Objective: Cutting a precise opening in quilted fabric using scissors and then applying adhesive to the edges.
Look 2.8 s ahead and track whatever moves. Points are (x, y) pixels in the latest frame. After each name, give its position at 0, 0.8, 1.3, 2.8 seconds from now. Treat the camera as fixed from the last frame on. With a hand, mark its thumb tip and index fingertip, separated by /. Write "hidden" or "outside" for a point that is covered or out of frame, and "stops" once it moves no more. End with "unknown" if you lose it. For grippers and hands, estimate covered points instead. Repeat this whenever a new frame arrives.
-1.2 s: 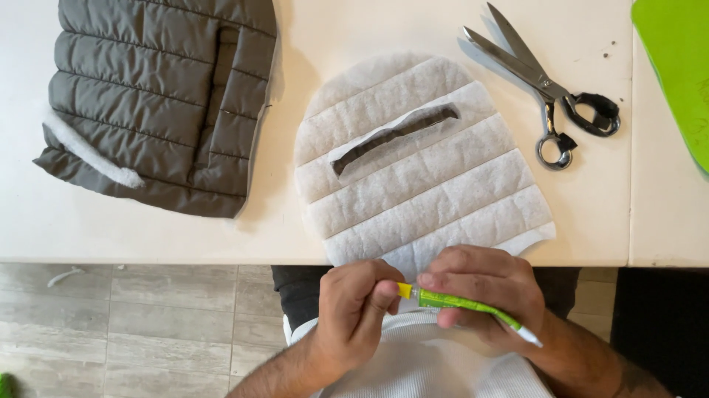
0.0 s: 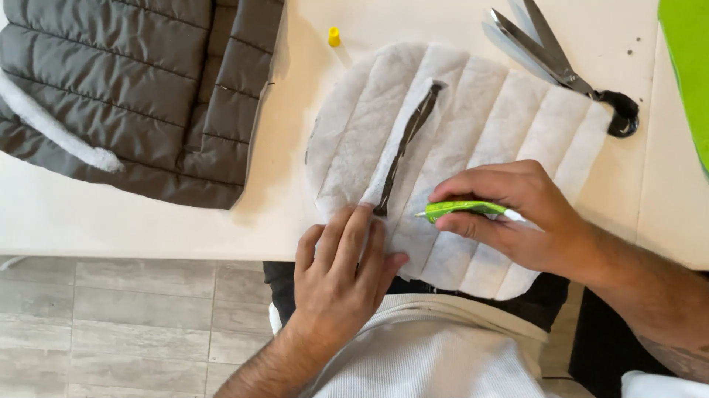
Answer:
white quilted fabric piece: (454, 168) (419, 140) (420, 139) (425, 143)
green glue tube: (471, 207) (435, 190) (426, 214) (432, 223)
left hand: (407, 260)/(379, 227) (406, 269)/(390, 218) (401, 269)/(387, 216) (412, 275)/(393, 217)
right hand: (439, 225)/(435, 200) (403, 204)/(396, 180) (395, 215)/(387, 186) (406, 217)/(396, 187)

